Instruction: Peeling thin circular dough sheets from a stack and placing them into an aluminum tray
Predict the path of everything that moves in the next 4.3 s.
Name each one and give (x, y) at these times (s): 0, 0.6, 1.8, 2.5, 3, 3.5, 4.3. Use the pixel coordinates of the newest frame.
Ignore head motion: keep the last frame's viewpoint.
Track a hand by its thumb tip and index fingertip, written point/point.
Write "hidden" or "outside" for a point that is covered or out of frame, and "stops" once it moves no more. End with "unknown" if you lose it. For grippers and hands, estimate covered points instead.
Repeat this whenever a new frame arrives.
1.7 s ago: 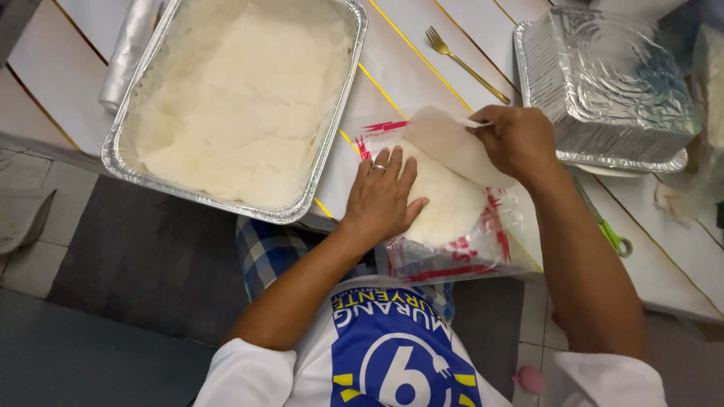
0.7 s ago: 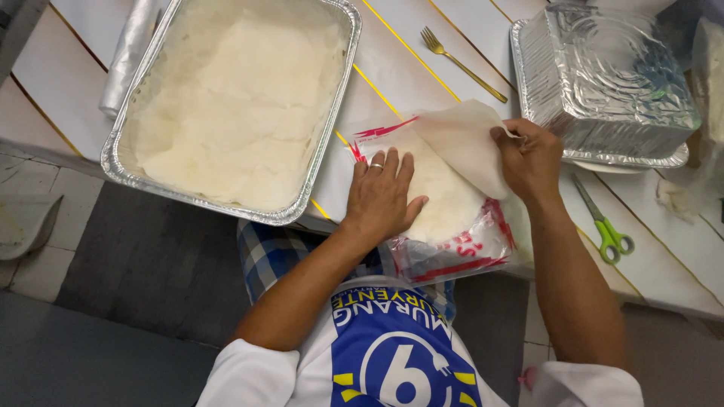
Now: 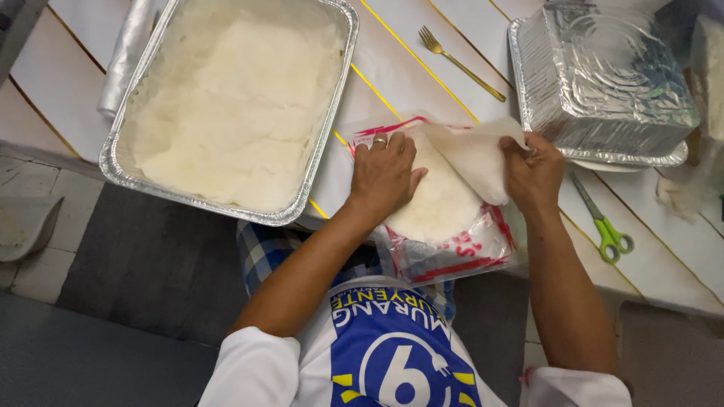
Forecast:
thin round dough sheet: (480, 156) (517, 152) (434, 204) (422, 205) (420, 208) (416, 209) (426, 197)
left hand: (422, 174)/(408, 144) (424, 168)/(404, 151) (401, 185)/(405, 185) (402, 226)/(397, 209) (400, 232)/(398, 216) (398, 236)/(400, 216) (418, 215)/(417, 217)
right hand: (504, 140)/(502, 141) (548, 133)/(547, 130) (462, 226)/(461, 216) (419, 251)/(412, 239) (412, 252)/(409, 232) (414, 231)/(416, 212) (423, 221)/(428, 203)

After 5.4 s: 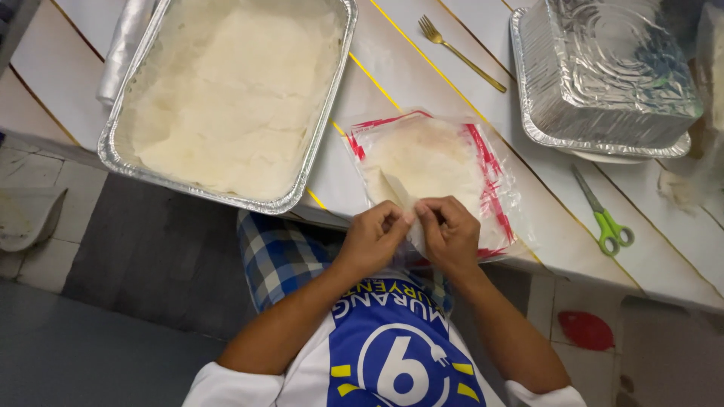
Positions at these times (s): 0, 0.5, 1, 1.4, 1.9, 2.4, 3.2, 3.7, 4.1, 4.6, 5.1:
left hand: (408, 219)/(404, 227) (398, 219)/(397, 230) (396, 217)/(397, 228) (412, 215)/(406, 219) (414, 209)/(408, 212) (404, 207)/(402, 216) (410, 218)/(398, 212) (399, 210)/(401, 216) (395, 214)/(397, 220) (397, 215)/(390, 206) (391, 215)/(388, 207)
right hand: (418, 203)/(417, 206) (413, 208)/(410, 212) (414, 206)/(412, 210) (414, 203)/(412, 205) (422, 199)/(418, 205) (431, 194)/(424, 199) (417, 205)/(417, 211) (404, 214)/(407, 208) (419, 207)/(420, 207) (408, 219)/(410, 219) (405, 209)/(405, 207)

